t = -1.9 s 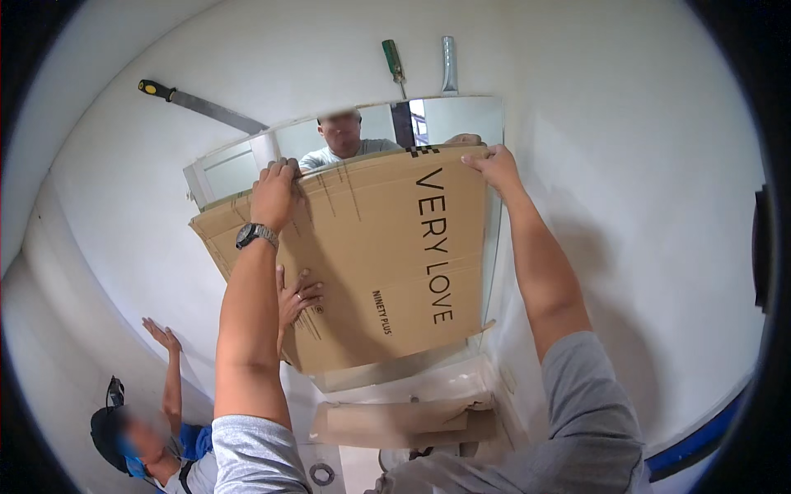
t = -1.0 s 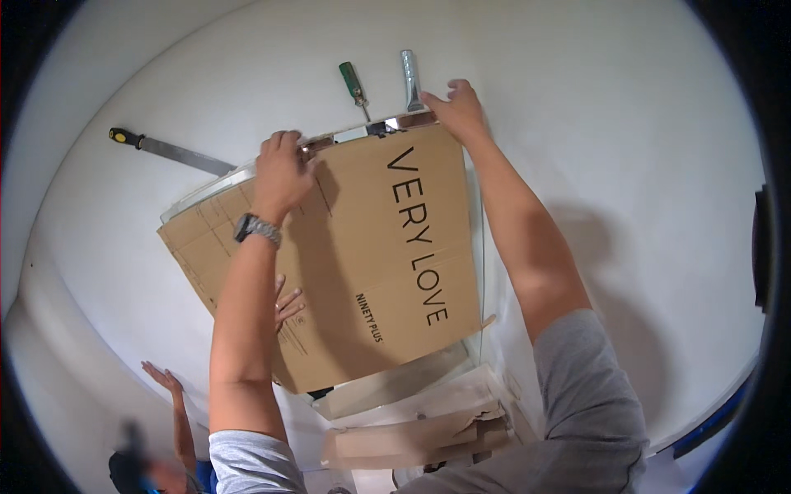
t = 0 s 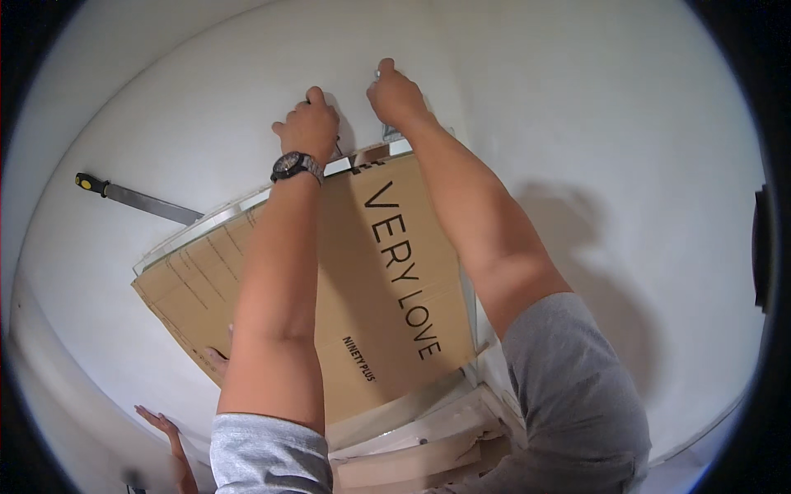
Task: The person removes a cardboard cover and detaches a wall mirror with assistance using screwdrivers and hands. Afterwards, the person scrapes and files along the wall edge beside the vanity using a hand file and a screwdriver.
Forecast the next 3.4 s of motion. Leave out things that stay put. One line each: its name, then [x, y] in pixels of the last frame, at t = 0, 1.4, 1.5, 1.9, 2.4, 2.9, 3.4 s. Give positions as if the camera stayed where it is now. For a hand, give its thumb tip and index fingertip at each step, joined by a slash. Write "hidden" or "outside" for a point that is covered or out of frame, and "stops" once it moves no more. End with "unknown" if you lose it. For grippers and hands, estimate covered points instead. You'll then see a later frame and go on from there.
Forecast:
silver metal scraper: [386, 117] [392, 119] [389, 116] [390, 116] [400, 107] [383, 102] [383, 102]
left hand: [329, 109]/[316, 101] [334, 113]/[314, 98] [332, 112]/[313, 96] [331, 113]/[312, 100] [334, 100]/[313, 85] [324, 109]/[297, 92] [359, 222]/[331, 167]
right hand: [379, 86]/[387, 71] [379, 80]/[390, 72] [376, 78]/[387, 69] [375, 78]/[389, 70] [386, 72]/[399, 56] [451, 134]/[459, 133] [464, 221]/[468, 222]

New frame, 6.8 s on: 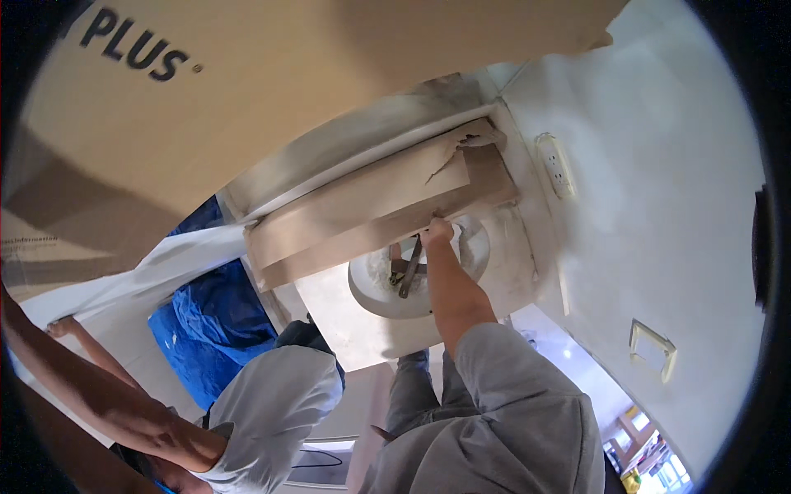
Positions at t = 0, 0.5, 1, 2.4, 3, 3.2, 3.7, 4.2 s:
right hand: [425, 229]/[432, 221] [419, 243]/[423, 245] [503, 181]/[502, 178] unknown

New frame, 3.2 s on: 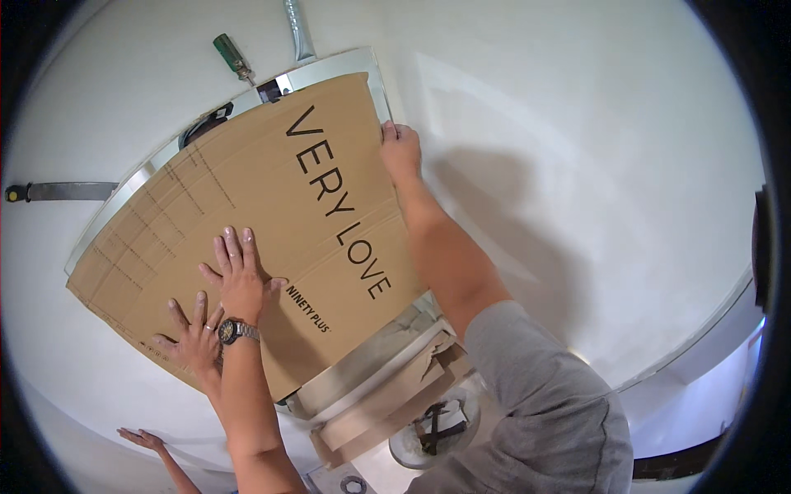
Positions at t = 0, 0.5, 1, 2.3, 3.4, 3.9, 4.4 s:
brown printed cardboard sheet: [262, 228] [265, 221] [265, 228] [315, 281] hidden hidden [301, 311]
left hand: [279, 283]/[245, 229] [282, 282]/[250, 226] [280, 283]/[251, 228] [303, 308]/[270, 269] unknown
right hand: [389, 122]/[394, 131] [393, 118]/[394, 129] [395, 124]/[396, 133] [427, 240]/[426, 248] [437, 287]/[433, 288] stops

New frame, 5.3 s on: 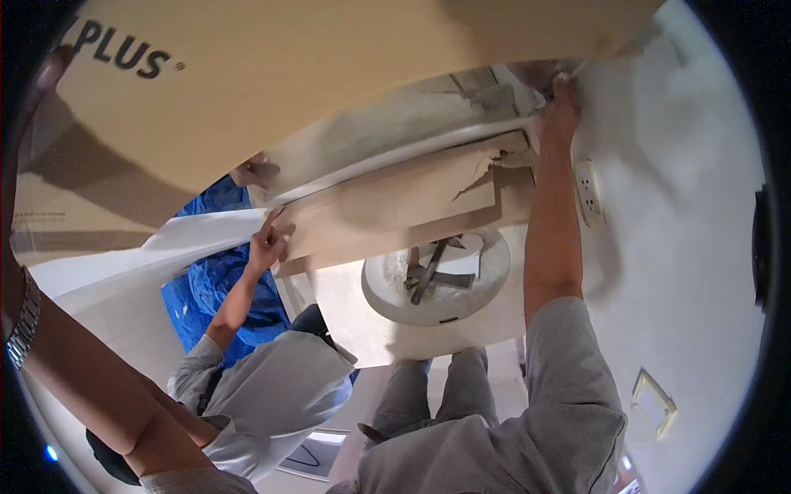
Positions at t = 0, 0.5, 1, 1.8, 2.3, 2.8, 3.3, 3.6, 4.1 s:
brown printed cardboard sheet: [235, 68] [218, 67] hidden hidden hidden hidden hidden hidden hidden
right hand: [560, 86]/[557, 79] [586, 121]/[588, 114] unknown

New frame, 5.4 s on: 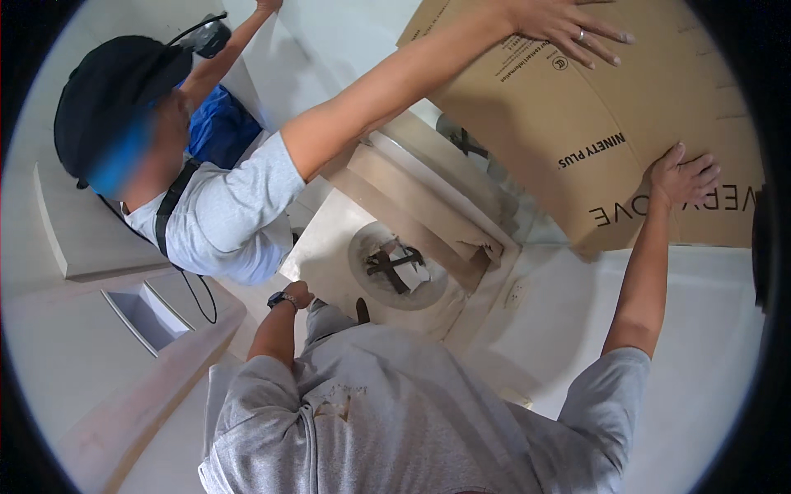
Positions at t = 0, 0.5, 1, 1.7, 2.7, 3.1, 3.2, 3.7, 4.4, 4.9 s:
brown printed cardboard sheet: [606, 111] [620, 100] [639, 95] [666, 94] [674, 93] [681, 98] [681, 99] [684, 99] [667, 85] [669, 87]
left hand: [315, 295]/[305, 294] [315, 277]/[307, 277] [311, 262]/[306, 262] unknown

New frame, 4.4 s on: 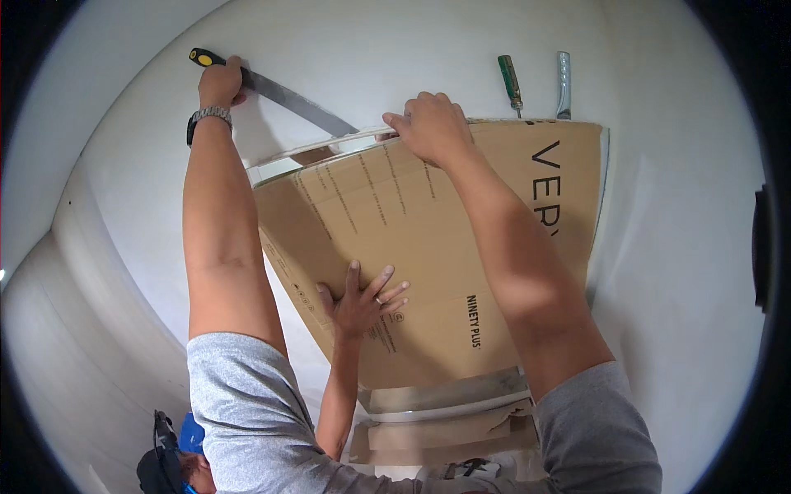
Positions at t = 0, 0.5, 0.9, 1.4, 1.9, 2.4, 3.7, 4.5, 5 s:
brown printed cardboard sheet: [433, 249] [434, 250] [434, 250] [449, 240] [443, 243] [429, 246] [453, 243] [442, 247] [444, 245]
long file with black and yellow handle: [273, 90] [273, 92] [266, 94] [277, 97] [267, 101] [242, 107] [271, 135] [265, 146] [271, 146]
left hand: [240, 55]/[239, 78] [234, 56]/[233, 73] [229, 56]/[226, 73] [227, 58]/[225, 77] [219, 62]/[218, 82] [208, 70]/[205, 92] [194, 126]/[197, 140] [199, 144]/[205, 154] [201, 148]/[206, 159]

